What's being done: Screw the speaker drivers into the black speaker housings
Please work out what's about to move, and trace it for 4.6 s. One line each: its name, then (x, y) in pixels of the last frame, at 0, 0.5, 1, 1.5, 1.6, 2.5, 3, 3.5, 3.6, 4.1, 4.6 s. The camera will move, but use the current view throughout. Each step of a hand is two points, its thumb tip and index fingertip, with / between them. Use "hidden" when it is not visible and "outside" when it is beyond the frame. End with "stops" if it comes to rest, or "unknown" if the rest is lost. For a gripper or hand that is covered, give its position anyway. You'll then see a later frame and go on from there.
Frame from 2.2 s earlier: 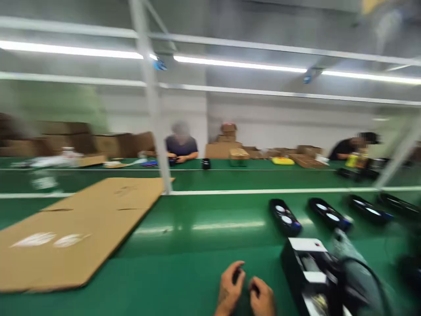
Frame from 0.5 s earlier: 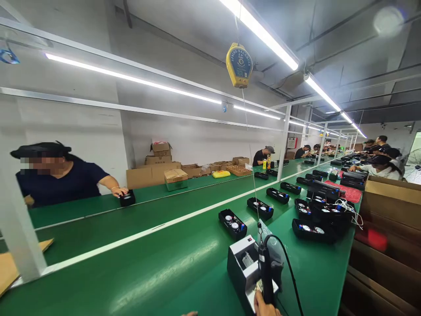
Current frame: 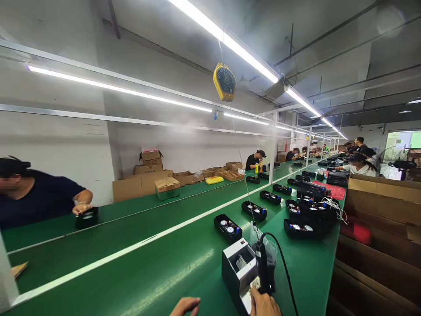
small silver metal cylinder: hidden outside outside (177, 309) (178, 308) (181, 304) (184, 306) (188, 308) (181, 307) (171, 296) (176, 301)
right hand: (252, 305)/(249, 298) outside (179, 302)/(174, 312) (181, 309)/(178, 314) (180, 311)/outside (184, 305)/outside (187, 303)/(199, 311) (194, 302)/(203, 311) (199, 291)/(209, 301) (186, 291)/(176, 295) (191, 289)/(185, 307)

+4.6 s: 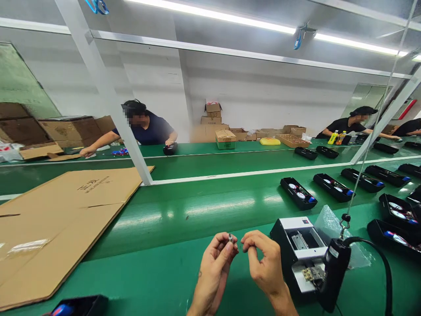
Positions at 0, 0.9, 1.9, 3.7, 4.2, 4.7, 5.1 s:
small silver metal cylinder: (234, 243) (241, 252) (240, 255) (225, 239) (223, 236) (229, 242) (233, 247)
right hand: (249, 243)/(243, 254) (244, 256)/(246, 265) (241, 256)/(249, 270) (251, 226)/(247, 221) (251, 225)/(249, 228) (252, 227)/(247, 222) (243, 256)/(242, 261)

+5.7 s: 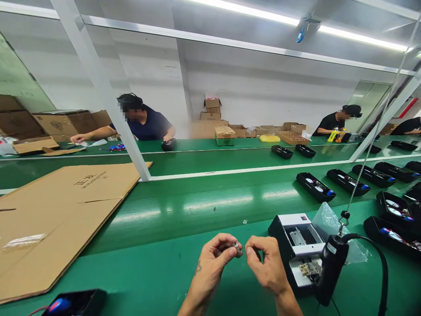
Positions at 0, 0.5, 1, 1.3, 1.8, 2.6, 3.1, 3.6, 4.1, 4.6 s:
right hand: (247, 248)/(250, 265) (242, 248)/(234, 252) (252, 247)/(246, 259) (242, 246)/(233, 247) (242, 245)/(235, 253) (241, 243)/(232, 246) (240, 241)/(235, 251) (240, 242)/(232, 244) (242, 241)/(235, 251) (241, 242)/(232, 247)

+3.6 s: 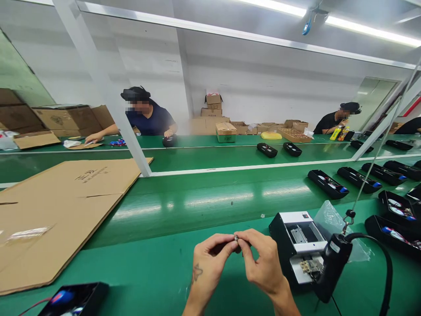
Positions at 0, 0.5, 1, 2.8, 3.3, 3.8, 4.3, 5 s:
right hand: (242, 239)/(234, 241) (244, 238)/(237, 248) (243, 239)/(234, 244) (259, 249)/(267, 264) (249, 240)/(241, 239) (244, 241)/(237, 245) (248, 243)/(241, 249) (241, 244)/(235, 248)

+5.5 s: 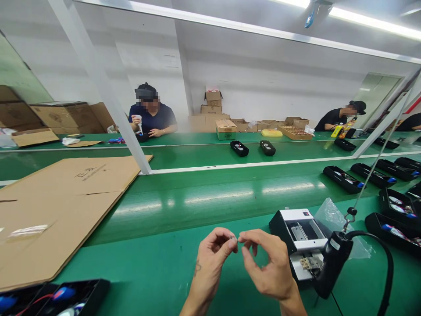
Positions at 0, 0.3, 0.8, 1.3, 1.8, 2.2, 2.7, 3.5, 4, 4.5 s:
small silver metal cylinder: (236, 241) (235, 240) (236, 242) (236, 238) (238, 237) (237, 239) (238, 242) (241, 245) (240, 244) (289, 271)
left hand: (236, 240)/(233, 240) (229, 234)/(231, 242) (233, 241)/(234, 243) (231, 238)/(232, 239) (235, 243)/(230, 236) (238, 243)/(239, 239) (234, 243)/(235, 239) (236, 249)/(231, 236) (234, 248)/(230, 236) (292, 269)/(279, 260)
right hand: (244, 246)/(238, 242) (236, 243)/(231, 244) (237, 246)/(234, 243) (258, 247)/(266, 268) (244, 239)/(238, 243) (238, 240)/(234, 245) (241, 251)/(234, 243) (245, 239)/(242, 247) (251, 238)/(244, 247) (281, 307)/outside

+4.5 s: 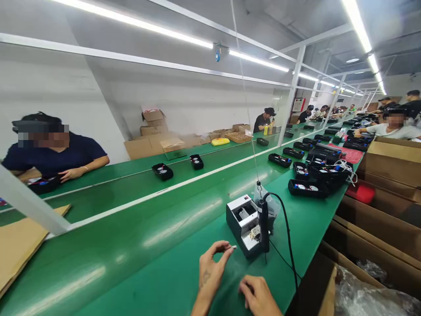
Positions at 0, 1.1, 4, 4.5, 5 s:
small silver metal cylinder: (234, 248) (246, 275) hidden hidden hidden
left hand: (233, 245)/(228, 245) (244, 272)/(242, 277) outside outside outside
right hand: (239, 281)/(240, 293) (249, 276)/(246, 294) unknown

